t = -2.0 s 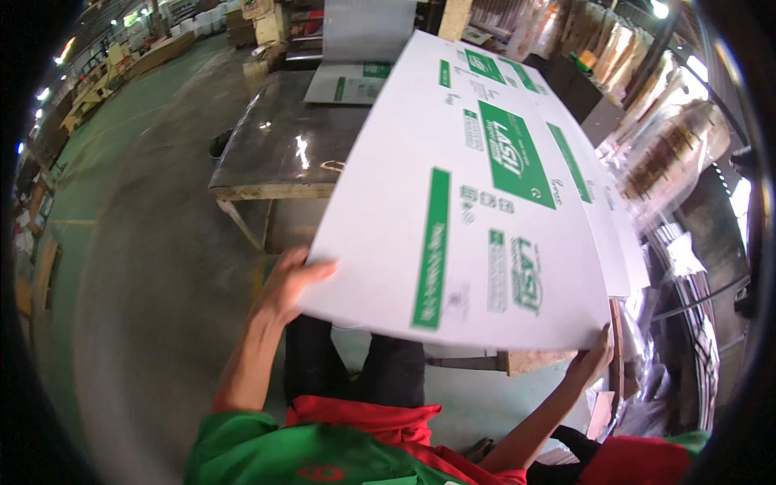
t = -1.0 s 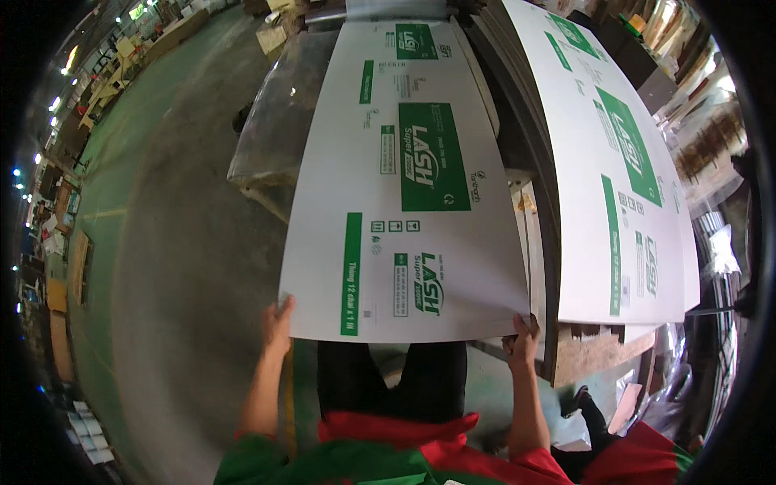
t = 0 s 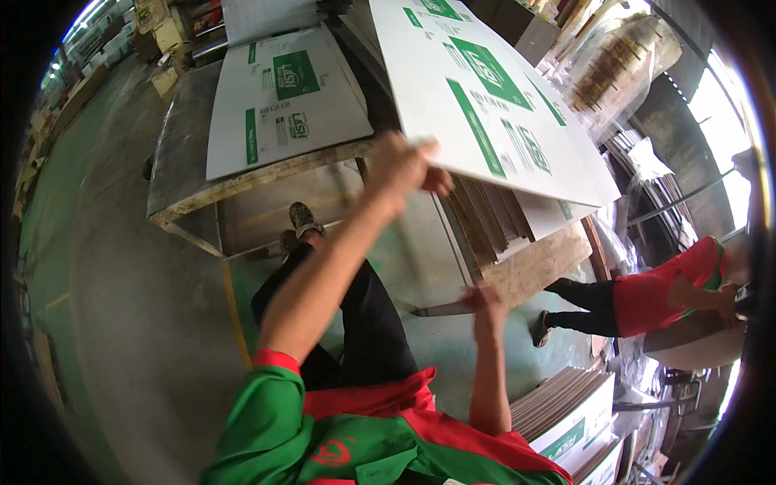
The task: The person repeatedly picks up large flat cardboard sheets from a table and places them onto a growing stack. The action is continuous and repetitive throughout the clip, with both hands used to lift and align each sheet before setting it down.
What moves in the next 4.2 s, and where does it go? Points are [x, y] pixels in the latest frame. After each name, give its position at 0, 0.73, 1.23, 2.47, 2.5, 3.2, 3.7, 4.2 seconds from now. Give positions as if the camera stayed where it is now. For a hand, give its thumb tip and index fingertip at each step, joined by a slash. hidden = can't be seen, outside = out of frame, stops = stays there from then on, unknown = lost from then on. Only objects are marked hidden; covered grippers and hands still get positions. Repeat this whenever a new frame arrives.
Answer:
white cardboard sheet with green print: [479, 79] [278, 149] [289, 139] [288, 75] [290, 73] [306, 51] [306, 51] hidden
white cardboard sheet with green print: hidden [508, 52] [508, 52] [508, 52] [508, 52] [511, 61] [422, 63] [283, 126]
left hand: [438, 141]/[443, 155] [224, 334]/[226, 337] [229, 329]/[211, 321] [218, 207]/[199, 208] [220, 203]/[196, 201] [364, 187]/[370, 178] [246, 138]/[265, 124] [197, 341]/[197, 323]
right hand: [486, 281]/[477, 279] [458, 238]/[455, 230] [456, 252]/[454, 237] [392, 157]/[402, 150] [386, 158]/[400, 148] [532, 156]/[544, 160] [580, 168]/[611, 136] [484, 257]/[483, 232]

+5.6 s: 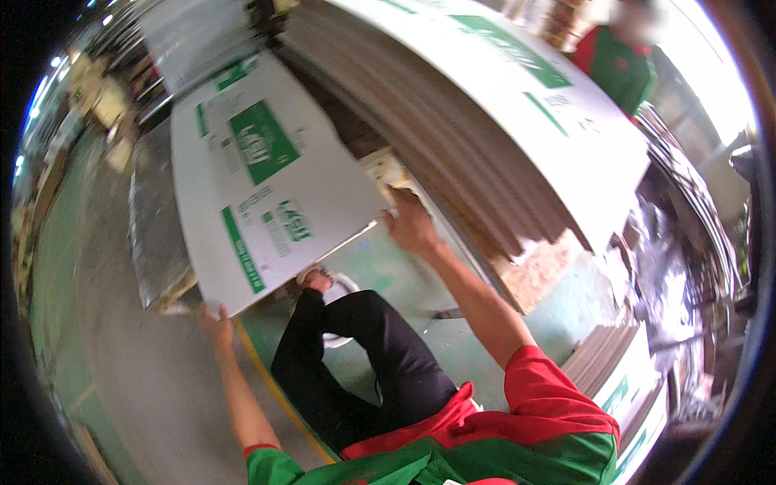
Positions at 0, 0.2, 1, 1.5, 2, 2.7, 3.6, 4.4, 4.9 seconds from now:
white cardboard sheet with green print: [255, 152] [272, 173] [272, 173] [272, 173] [272, 173] hidden hidden hidden hidden
white cardboard sheet with green print: [509, 61] [509, 61] [422, 175] [281, 276] [283, 274] [265, 181] [208, 80] stops
white cardboard sheet with green print: hidden hidden [491, 58] [491, 58] [491, 58] [491, 58] [520, 75] [329, 292] [279, 303]
left hand: [222, 302]/[202, 300] [258, 314]/[239, 304] [308, 430]/[298, 401] [294, 460]/[273, 448] [289, 463]/[276, 452] [235, 350]/[230, 347] [348, 365]/[353, 336] [290, 456]/[272, 438] [289, 456]/[270, 446]
right hand: [388, 216]/[394, 185] [518, 257]/[550, 234] [597, 322]/[589, 321] [469, 325]/[466, 308] [482, 332]/[479, 315] [422, 230]/[420, 223] [587, 261]/[587, 253] [493, 336]/[492, 314] [483, 331]/[481, 313]

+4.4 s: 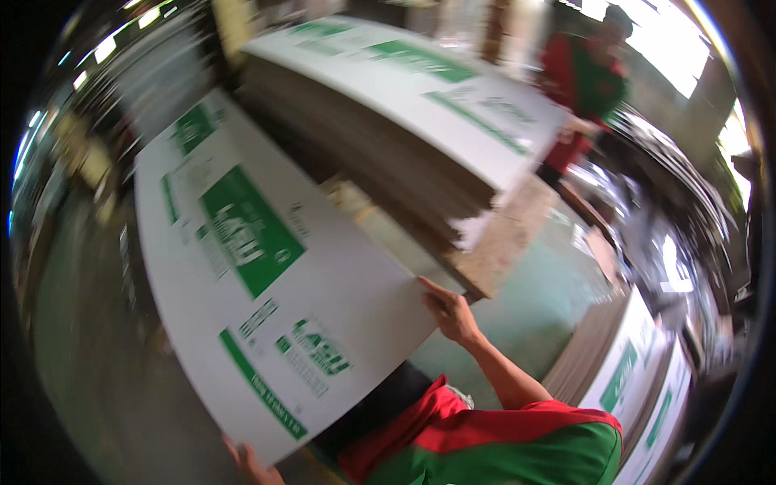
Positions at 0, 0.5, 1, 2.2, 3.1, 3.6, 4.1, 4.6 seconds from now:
white cardboard sheet with green print: [242, 242] [218, 270] [196, 226] [194, 156] [194, 156] [194, 156] hidden hidden
white cardboard sheet with green print: [418, 73] [418, 73] [418, 73] [410, 52] [242, 217] [242, 227] [240, 203] [230, 164]
left hand: [245, 440]/[232, 426] [252, 448]/[237, 442] [228, 431]/[212, 427] [279, 302]/[283, 294] [252, 424]/[237, 419] [254, 433]/[236, 430] [251, 417]/[237, 414] [208, 317]/[199, 320]
right hand: [427, 299]/[423, 278] [423, 300]/[421, 286] [426, 295]/[424, 285] [475, 101]/[492, 103] [452, 264]/[445, 250] [452, 268]/[448, 257] [450, 262]/[448, 255] [367, 192]/[366, 191]

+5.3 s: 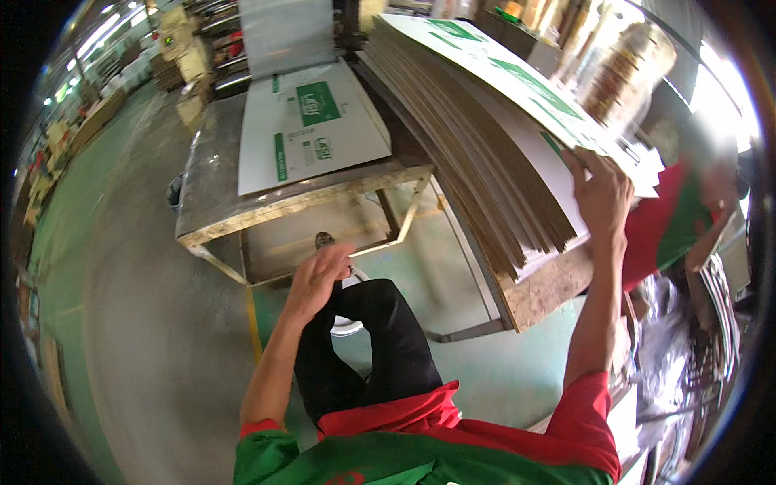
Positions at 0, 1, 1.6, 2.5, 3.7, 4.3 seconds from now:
white cardboard sheet with green print: [521, 91] [301, 217] [326, 229] [318, 142] hidden [293, 76]
white cardboard sheet with green print: [540, 152] [540, 152] [540, 152] [540, 152] [375, 168] [322, 210]
left hand: [343, 252]/[350, 245] [251, 385]/[235, 370] [259, 418]/[245, 404] [252, 246]/[236, 232] [259, 369]/[258, 357] [255, 382]/[239, 364]
right hand: [573, 162]/[576, 157] [456, 305]/[457, 287] [492, 351]/[494, 334] [431, 212]/[437, 188] [561, 301]/[558, 284] [480, 311]/[478, 299]

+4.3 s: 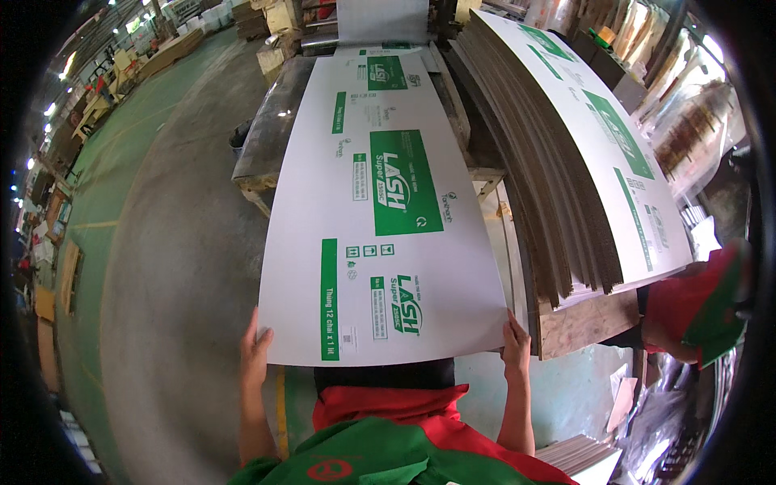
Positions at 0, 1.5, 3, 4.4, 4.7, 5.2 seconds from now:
white cardboard sheet with green print: [382, 184] [416, 141] hidden hidden hidden hidden
white cardboard sheet with green print: [600, 139] [634, 188] [426, 290] [388, 152] [423, 150] [423, 150]
white cardboard sheet with green print: hidden hidden [626, 239] [626, 239] [652, 253] [621, 248]
left hand: [269, 331]/[259, 310] [354, 256]/[347, 239] [263, 400]/[268, 400] [293, 242]/[272, 242] [406, 258]/[400, 242] [395, 243]/[405, 228]
right hand: [506, 324]/[507, 313] [593, 286]/[614, 280] [547, 396]/[555, 377] [489, 269]/[511, 250] [598, 317]/[603, 316] [568, 371]/[588, 357]

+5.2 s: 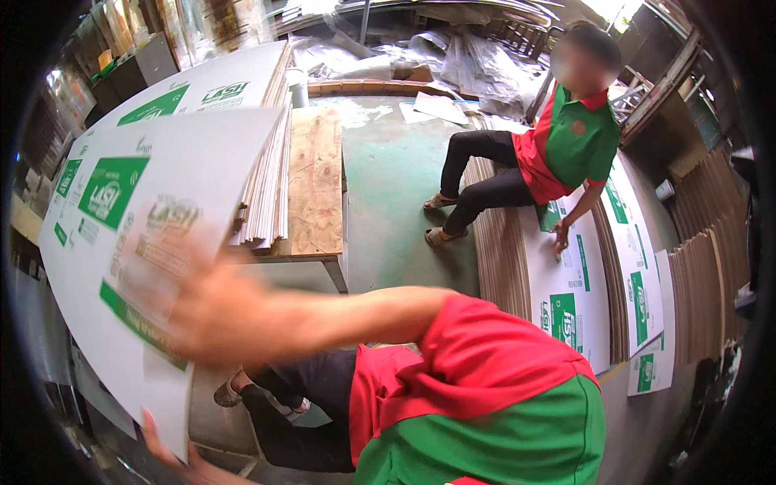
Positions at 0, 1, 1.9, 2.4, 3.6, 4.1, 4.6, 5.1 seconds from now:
white cardboard sheet with green print: [121, 206] [137, 414] [102, 369] [100, 360] [100, 360] [100, 360] hidden hidden
white cardboard sheet with green print: [164, 103] [164, 103] [164, 103] [118, 167] [159, 414] [191, 411] [161, 392] [127, 374]
left hand: [143, 421]/[142, 399] outside [197, 466]/[199, 472] [220, 438]/[217, 438] outside outside outside [234, 475]/[234, 482]
right hand: [181, 330]/[171, 299] [275, 304]/[264, 291] [176, 295]/[176, 290] [213, 216]/[217, 179] [312, 298]/[297, 286] [344, 303]/[331, 294] [277, 291]/[271, 286] [208, 318]/[198, 302]

